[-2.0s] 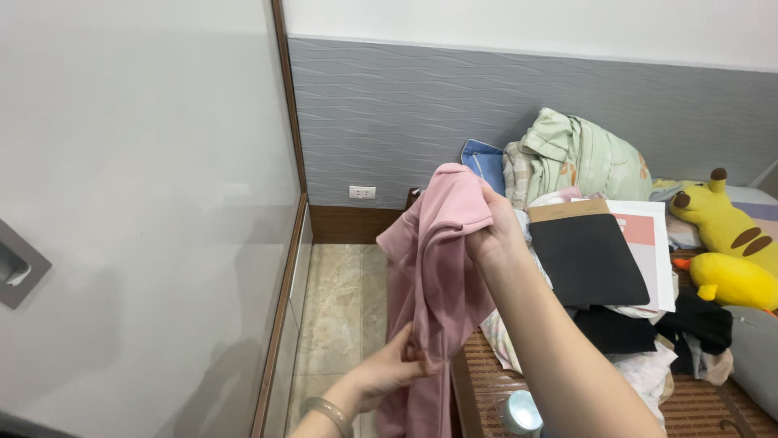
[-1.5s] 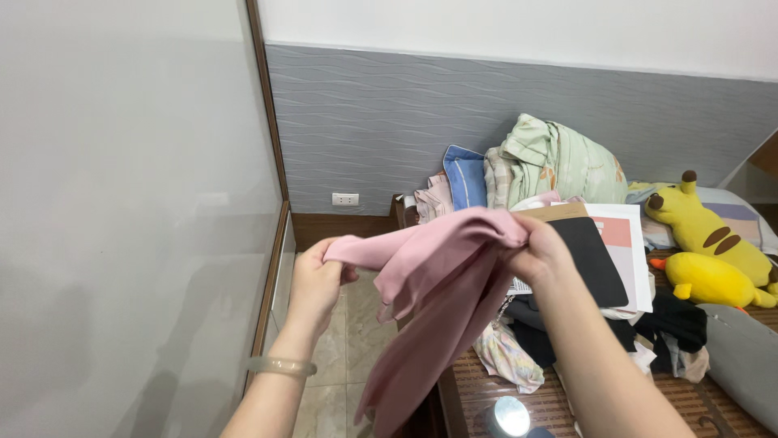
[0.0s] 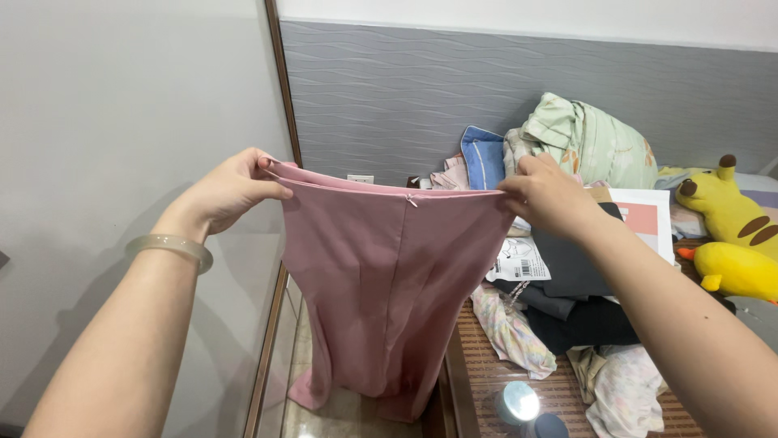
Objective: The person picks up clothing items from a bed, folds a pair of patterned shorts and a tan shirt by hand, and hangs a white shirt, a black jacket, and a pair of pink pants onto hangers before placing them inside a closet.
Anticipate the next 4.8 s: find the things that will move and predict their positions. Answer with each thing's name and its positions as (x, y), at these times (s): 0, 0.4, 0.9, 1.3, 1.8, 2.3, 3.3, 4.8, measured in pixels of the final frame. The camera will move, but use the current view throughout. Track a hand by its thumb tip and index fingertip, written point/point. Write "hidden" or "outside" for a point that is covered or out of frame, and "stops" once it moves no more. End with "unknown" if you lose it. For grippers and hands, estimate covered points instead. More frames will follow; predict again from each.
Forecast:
pink pants: (383, 298) (390, 287) (396, 243) (394, 227) (396, 229) (392, 240) (404, 269) (380, 267)
left hand: (292, 194)/(283, 176) (315, 159)/(304, 141) (347, 39)/(346, 55) outside (322, 9)/(322, 16) (354, 67)/(352, 73) (426, 173)/(432, 147) (333, 151)/(328, 136)
right hand: (503, 212)/(501, 183) (515, 146)/(513, 155) (501, 51)/(506, 68) (552, 66)/(529, 74) (472, 83)/(480, 107) (460, 65)/(456, 92) (457, 86)/(433, 129) (425, 169)/(442, 167)

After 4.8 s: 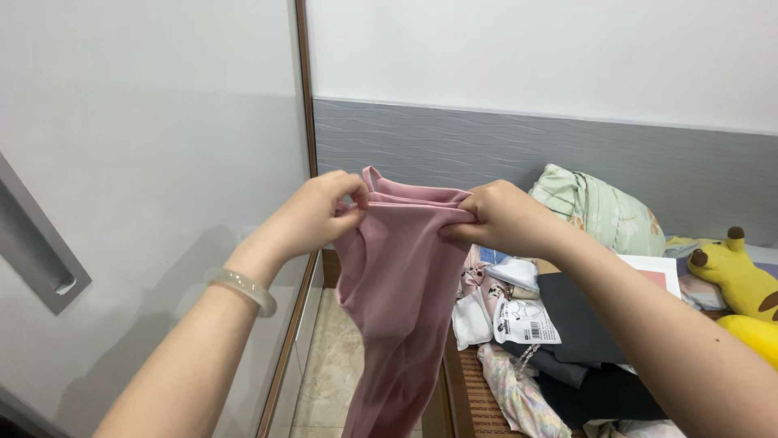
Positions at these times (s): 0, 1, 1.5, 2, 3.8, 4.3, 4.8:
pink pants: (401, 322) (428, 325) (418, 292) (414, 281) (492, 260) (547, 274) (626, 308)
left hand: (365, 216)/(362, 204) (400, 184)/(412, 182) (413, 70)/(408, 34) (421, 107)/(408, 67) (434, 328)/(431, 327) (404, 391)/(403, 383) (362, 342)/(365, 336)
right hand: (444, 235)/(459, 234) (500, 226)/(510, 219) (524, 146)/(530, 119) (504, 174)/(497, 169) outside/(621, 8) unknown

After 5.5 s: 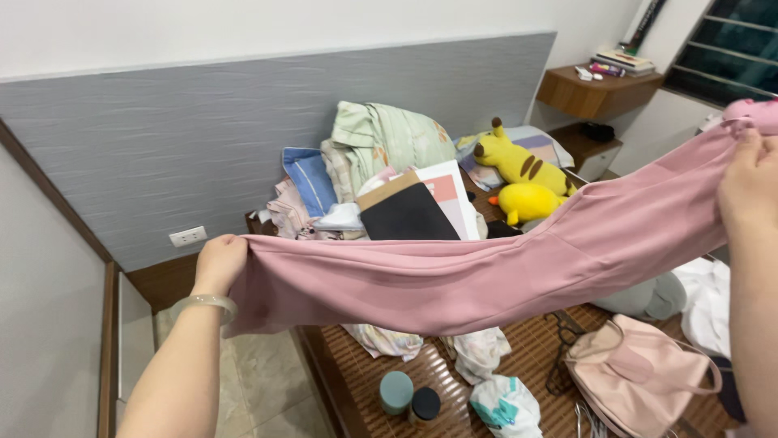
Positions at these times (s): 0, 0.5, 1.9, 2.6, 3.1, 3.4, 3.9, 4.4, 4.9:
pink pants: (468, 286) (475, 319) (435, 301) (400, 324) (429, 296) (459, 263) (459, 281) (433, 286) (425, 315)
left hand: (239, 242)/(246, 252) (320, 234)/(303, 241) (421, 231)/(444, 249) (382, 254)/(385, 261) (243, 225)/(252, 208) (212, 244)/(217, 233) (288, 284)/(290, 281) (354, 209)/(368, 203) (393, 190)/(404, 199)
right hand: (749, 137)/(739, 143) (738, 223)/(739, 242) (492, 182)/(494, 187) (453, 238)/(459, 238) (721, 250)/(712, 264) unknown

